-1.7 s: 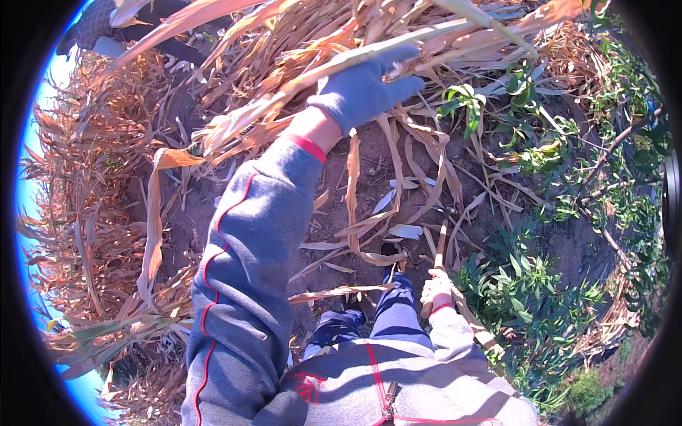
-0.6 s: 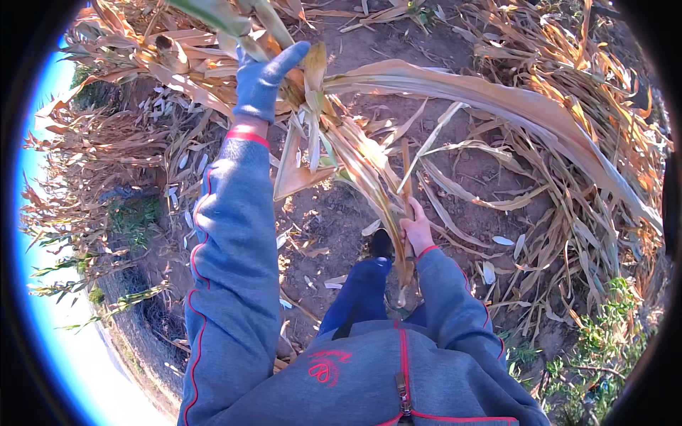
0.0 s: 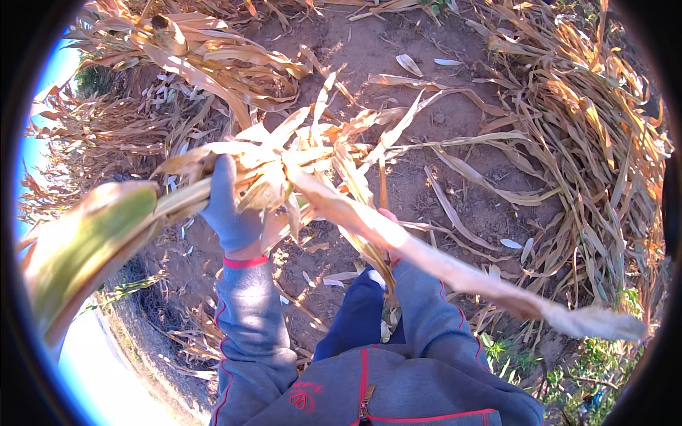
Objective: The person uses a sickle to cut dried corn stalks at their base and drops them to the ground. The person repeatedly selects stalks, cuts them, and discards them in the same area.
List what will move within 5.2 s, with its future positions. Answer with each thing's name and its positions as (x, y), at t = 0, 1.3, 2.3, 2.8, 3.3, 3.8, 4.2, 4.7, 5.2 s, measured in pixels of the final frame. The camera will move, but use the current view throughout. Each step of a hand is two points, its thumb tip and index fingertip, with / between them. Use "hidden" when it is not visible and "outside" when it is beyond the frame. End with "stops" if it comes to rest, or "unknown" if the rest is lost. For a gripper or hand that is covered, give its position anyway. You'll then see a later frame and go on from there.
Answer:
sickle with wooden handle: (383, 183) (387, 186) (490, 230) (440, 226) (369, 219) (205, 234) (138, 200) (226, 54) (230, 38)
bundle of dried corn stalks: (272, 170) (279, 235) (247, 361) outside outside (134, 281) stops
left hand: (223, 171)/(215, 157) (223, 282)/(223, 270) (215, 392)/(220, 385) outside outside (262, 366)/(267, 363) (249, 353)/(255, 350) (176, 221)/(187, 220) (143, 71)/(177, 69)
right hand: (376, 228)/(377, 210) (394, 235)/(390, 222) (488, 263)/(494, 238) (511, 265)/(522, 238) (393, 271)/(400, 235) (280, 325)/(274, 301) (221, 288)/(219, 283) (236, 120)/(242, 119) (227, 92)/(235, 93)

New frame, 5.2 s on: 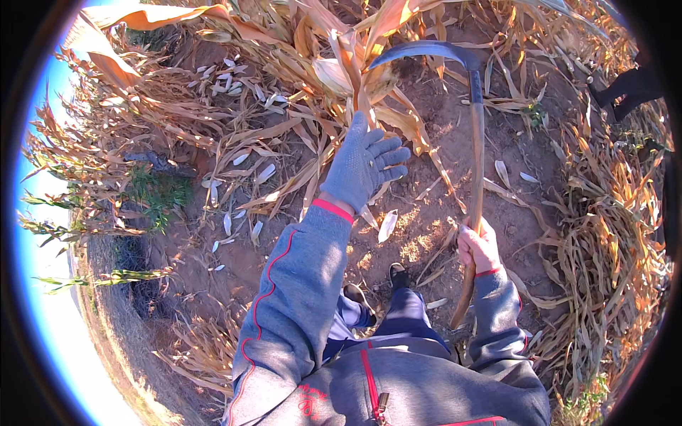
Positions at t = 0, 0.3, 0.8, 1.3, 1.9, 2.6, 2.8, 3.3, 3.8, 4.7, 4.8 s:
sickle with wooden handle: (477, 160) (466, 175) (498, 177) (442, 109) (416, 129) (520, 65) (437, 183) (436, 198) (461, 127) (409, 108) (397, 52)
corn ear in pale husk: (334, 75) (334, 75) (374, 115) (370, 136) (362, 135) (381, 134) (370, 171) (266, 191) hidden hidden hidden
corn ear in pale husk: hidden hidden hidden hidden (328, 79) (328, 79) (328, 79) (328, 79) (328, 79) (325, 100) (320, 98)
left hand: (357, 117)/(382, 135) (384, 84)/(412, 102) (383, 134)/(387, 137) (353, 183)/(353, 184) (341, 173)/(347, 180) (366, 175)/(371, 179) (345, 181)/(350, 184) (245, 176)/(249, 178) (341, 110)/(344, 120) (306, 109)/(309, 113) (302, 107)/(307, 112)
right hand: (465, 228)/(465, 228) (454, 258)/(455, 259) (458, 261)/(466, 263) (437, 194)/(446, 194) (441, 186)/(451, 180) (443, 151)/(448, 156) (450, 233)/(457, 232) (451, 256)/(457, 253) (458, 201)/(465, 206) (403, 179)/(410, 184) (386, 141)/(393, 145)

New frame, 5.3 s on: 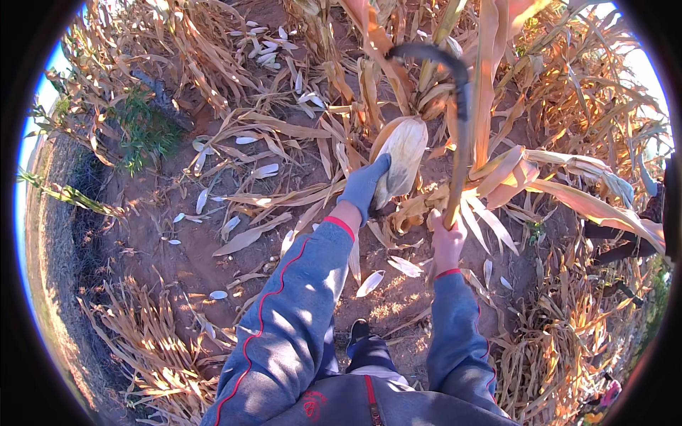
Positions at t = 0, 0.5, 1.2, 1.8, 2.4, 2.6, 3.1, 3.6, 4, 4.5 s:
sickle with wooden handle: (461, 144) (464, 151) (536, 138) (441, 297) (369, 197) (360, 168) (348, 122) (348, 90) (338, 78) (327, 81)
corn ear in pale husk: (401, 157) (412, 174) (403, 163) (317, 234) (220, 139) (221, 167) (221, 167) hidden hidden hidden
left hand: (380, 156)/(386, 166) (388, 172)/(397, 181) (383, 160)/(391, 171) (294, 221)/(298, 224) (218, 241)/(220, 235) (232, 274)/(232, 267) (238, 205)/(240, 208) (226, 132)/(228, 134) (214, 100)/(218, 105) (218, 74)/(221, 78)
right hand: (436, 212)/(438, 218) (440, 223)/(444, 227) (456, 218)/(458, 224) (436, 348)/(444, 346) (393, 251)/(405, 249) (381, 216)/(393, 213) (364, 150)/(376, 150) (352, 111)/(360, 113) (330, 91)/(341, 93) (323, 92)/(333, 95)

